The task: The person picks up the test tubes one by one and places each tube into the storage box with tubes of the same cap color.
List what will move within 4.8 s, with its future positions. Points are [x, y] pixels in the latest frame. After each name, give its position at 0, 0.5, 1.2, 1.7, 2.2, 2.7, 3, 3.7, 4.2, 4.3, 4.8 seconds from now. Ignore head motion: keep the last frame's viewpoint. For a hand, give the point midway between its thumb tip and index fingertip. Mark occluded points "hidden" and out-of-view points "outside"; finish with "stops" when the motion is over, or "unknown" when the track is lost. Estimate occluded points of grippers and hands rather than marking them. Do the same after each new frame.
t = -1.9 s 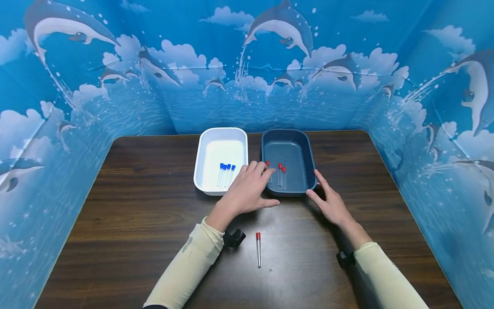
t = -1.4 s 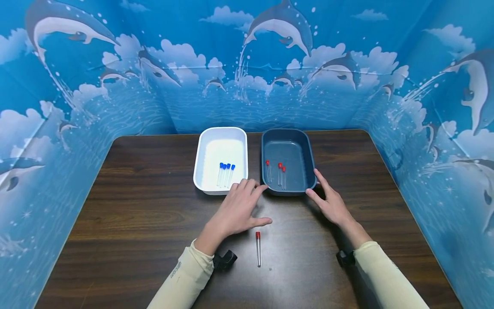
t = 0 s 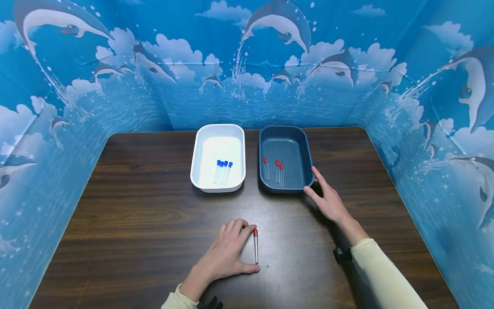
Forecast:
clear test tube with red cap: [256, 246] [256, 247] [256, 246] [256, 238] [262, 222] [270, 194] [273, 182] [280, 169] [284, 168] stops
left hand: [253, 246] [253, 248] [253, 247] [251, 238] [257, 223] [265, 194] [269, 182] [277, 170] [279, 168] stops

